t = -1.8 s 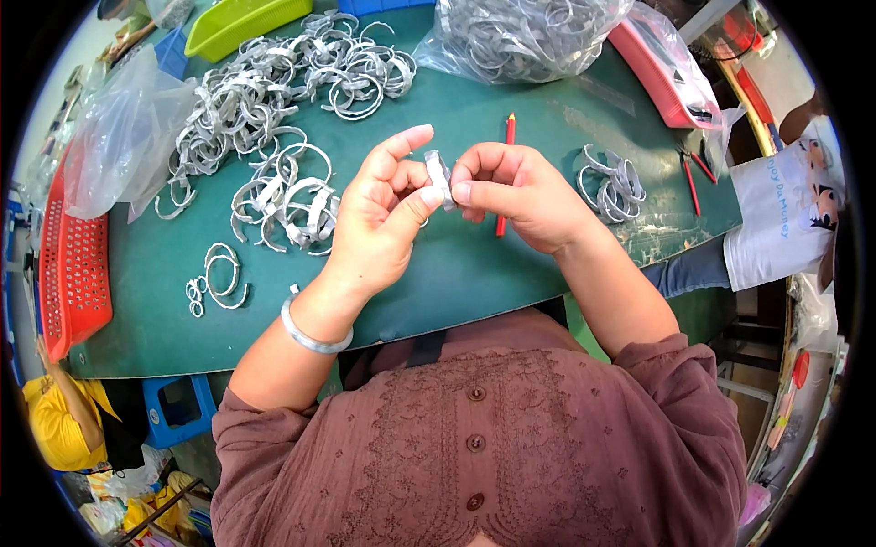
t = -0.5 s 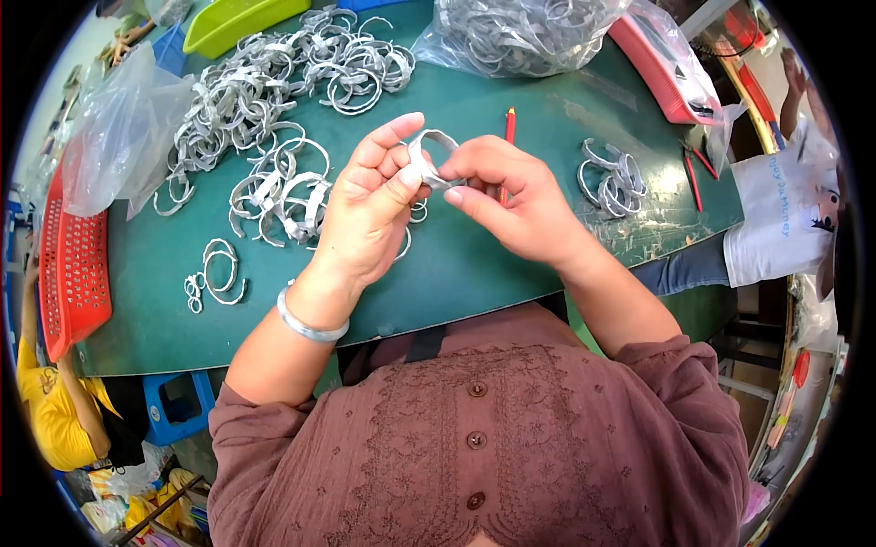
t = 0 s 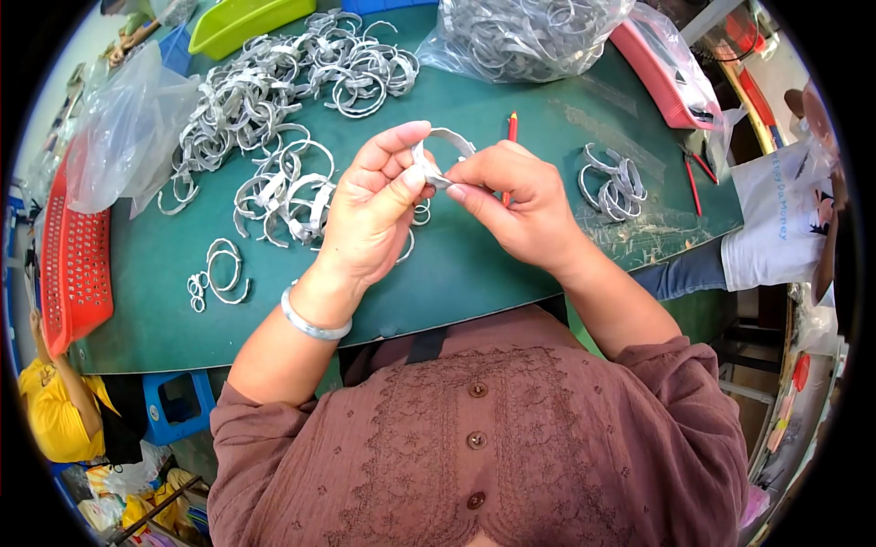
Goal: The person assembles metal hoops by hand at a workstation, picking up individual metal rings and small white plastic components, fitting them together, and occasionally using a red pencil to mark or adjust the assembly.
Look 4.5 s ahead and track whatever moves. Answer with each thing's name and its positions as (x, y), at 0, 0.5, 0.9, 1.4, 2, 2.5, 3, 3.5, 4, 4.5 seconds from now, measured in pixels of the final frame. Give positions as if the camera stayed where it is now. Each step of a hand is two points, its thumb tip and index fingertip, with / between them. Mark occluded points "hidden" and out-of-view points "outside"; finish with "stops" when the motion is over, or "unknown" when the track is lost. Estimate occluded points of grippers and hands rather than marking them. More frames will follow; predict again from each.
silver open metal bangle: (443, 157) (458, 146) (457, 147) (455, 146) (437, 144) (424, 140) (434, 149) (434, 154) (440, 159) (443, 163)
left hand: (417, 169)/(423, 128) (420, 168)/(422, 130) (423, 169)/(420, 134) (429, 174)/(420, 130) (435, 181)/(422, 161) (434, 180)/(420, 163) (423, 171)/(434, 167) (442, 194)/(439, 185) (453, 203)/(444, 189) (455, 210)/(447, 195)
right hand: (458, 195)/(459, 184) (485, 184)/(473, 176) (484, 185)/(474, 175) (488, 189)/(478, 174) (487, 179)/(476, 158) (469, 149)/(457, 122) (482, 142)/(466, 121) (477, 164)/(458, 148) stops

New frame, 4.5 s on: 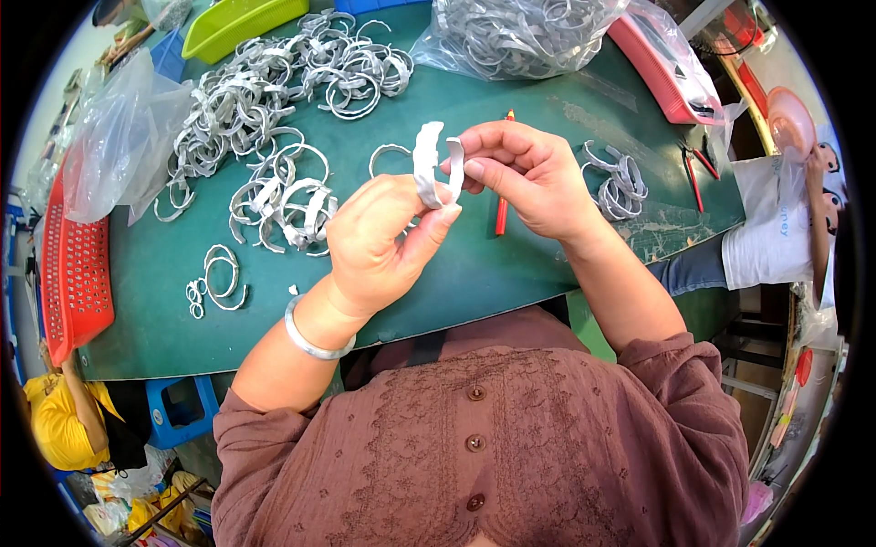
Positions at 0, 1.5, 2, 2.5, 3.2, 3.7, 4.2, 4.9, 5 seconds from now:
silver open metal bangle: (438, 165) (444, 174) (441, 174) (438, 169) (440, 166) (445, 176) (445, 182) (432, 156) (433, 156)
left hand: (451, 213)/(443, 198) (456, 219)/(441, 215) (454, 213)/(447, 206) (454, 213)/(447, 203) (419, 191)/(430, 159) (436, 204)/(444, 179) (452, 209)/(454, 186) (393, 162)/(418, 150) (391, 159)/(415, 146)
right hand: (474, 165)/(456, 148) (469, 163)/(454, 153) (469, 163)/(451, 153) (468, 163)/(451, 152) (488, 152)/(473, 138) (477, 157)/(462, 149) (468, 163)/(456, 156) (484, 150)/(467, 140) (483, 151)/(467, 138)

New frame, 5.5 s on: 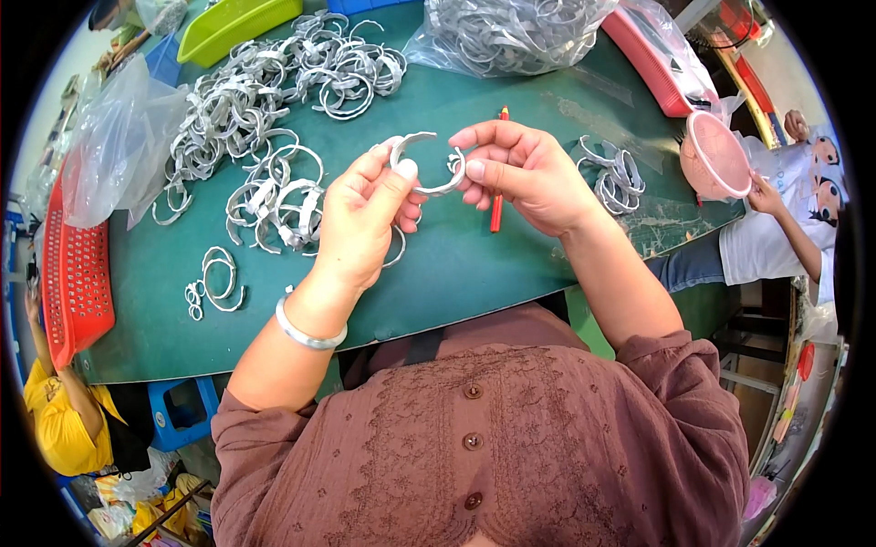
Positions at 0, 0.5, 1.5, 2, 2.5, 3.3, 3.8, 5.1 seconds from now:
silver open metal bangle: (427, 163) (422, 169) (419, 171) (420, 170) (426, 180) (436, 164) (432, 173) (434, 185)
red pencil: (500, 171) (500, 171) (511, 188) (501, 184) (486, 183) stops
left hand: (403, 162)/(409, 146) (404, 173)/(416, 153) (399, 177)/(419, 165) (396, 173)/(418, 164) (402, 171)/(424, 168) (429, 186)/(420, 137) (428, 188)/(420, 138) (433, 191)/(428, 144)
right hand: (472, 166)/(455, 145) (525, 181)/(495, 167) (512, 210)/(510, 204) (512, 212)/(510, 208) (465, 202)/(454, 166) (457, 194)/(462, 180) (451, 203)/(457, 189) (459, 202)/(455, 190)

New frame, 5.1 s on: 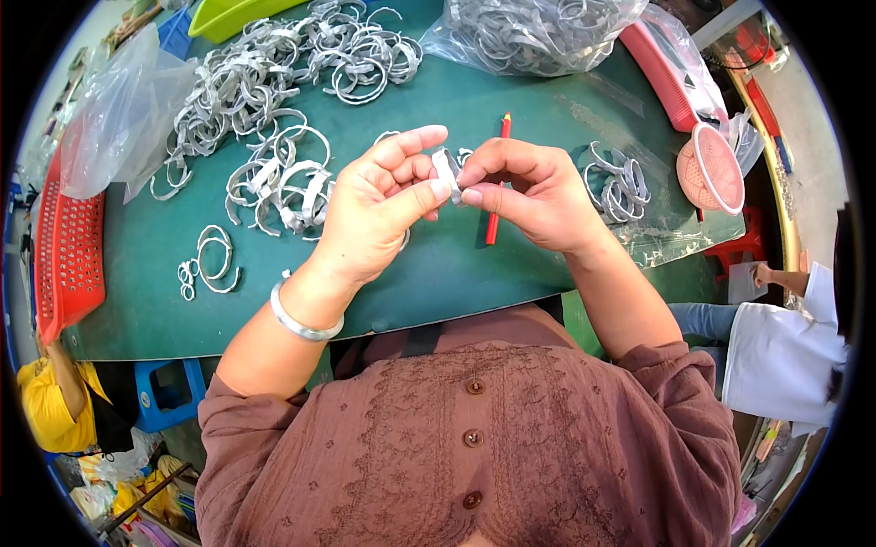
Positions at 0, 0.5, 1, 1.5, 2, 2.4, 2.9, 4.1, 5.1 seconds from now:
silver open metal bangle: (446, 176) (447, 176) (447, 166) (460, 153) (461, 152) (460, 153) (456, 155) (466, 148) (465, 149)
left hand: (445, 183)/(443, 135) (445, 183)/(443, 136) (438, 175)/(437, 125) (435, 171)/(436, 123) (432, 165)/(433, 127) (429, 166)/(432, 126) (422, 157)/(431, 136) (432, 180)/(430, 137) (446, 194)/(441, 165)
right hand: (471, 196)/(467, 183) (470, 199)/(471, 190) (467, 201)/(465, 190) (478, 193)/(474, 183) (491, 196)/(487, 187) (490, 195)/(482, 184) (493, 193)/(481, 183) (485, 184)/(481, 159) (491, 167)/(480, 141)

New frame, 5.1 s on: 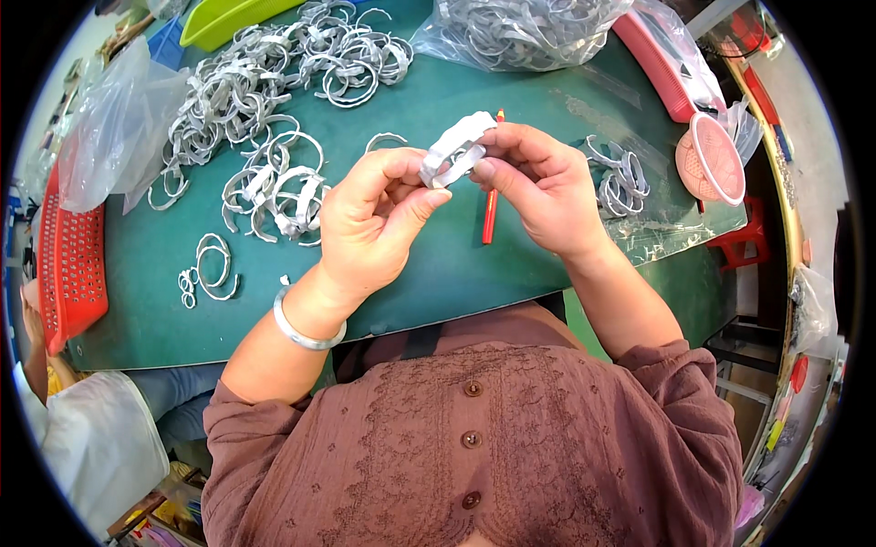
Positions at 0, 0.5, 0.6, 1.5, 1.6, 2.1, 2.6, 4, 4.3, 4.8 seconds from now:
silver open metal bangle: (456, 149) (435, 137) (435, 137) (435, 139) (435, 139) (432, 140) stops
left hand: (439, 195)/(432, 166) (431, 176)/(419, 161) (428, 173)/(420, 159) (419, 161)/(419, 157) (417, 159)/(419, 158) (413, 158)/(417, 159) (411, 158)/(418, 156) (397, 149)/(419, 164) stops
right hand: (484, 166)/(471, 140) (480, 158)/(466, 137) (480, 158)/(465, 139) (476, 157)/(461, 138) (475, 160)/(460, 137) (466, 166)/(453, 139) unknown

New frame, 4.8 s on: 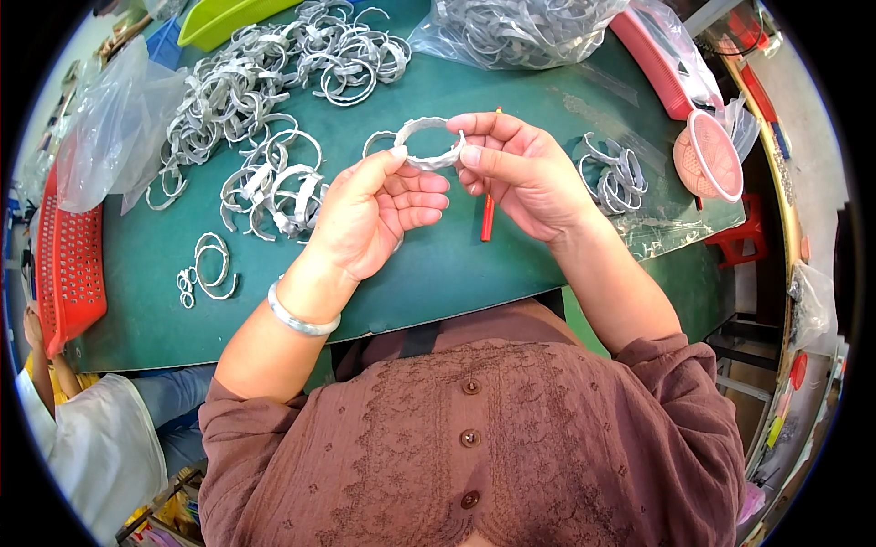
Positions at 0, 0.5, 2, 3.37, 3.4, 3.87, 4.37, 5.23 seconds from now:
silver open metal bangle: (430, 144) (434, 146) (438, 188) hidden hidden (449, 196) stops
red pencil: (493, 175) (493, 175) (618, 181) (553, 215) (553, 215) (552, 219) (555, 214) (562, 213)
left hand: (393, 150)/(425, 164) (408, 158)/(420, 159) (421, 196)/(414, 161) unknown
right hand: (470, 150)/(454, 125) (472, 164)/(456, 136) (563, 158)/(581, 160) (489, 219)/(498, 219) (488, 220)/(497, 219) (486, 221)/(499, 220) (491, 220)/(501, 219) (499, 216)/(509, 217)

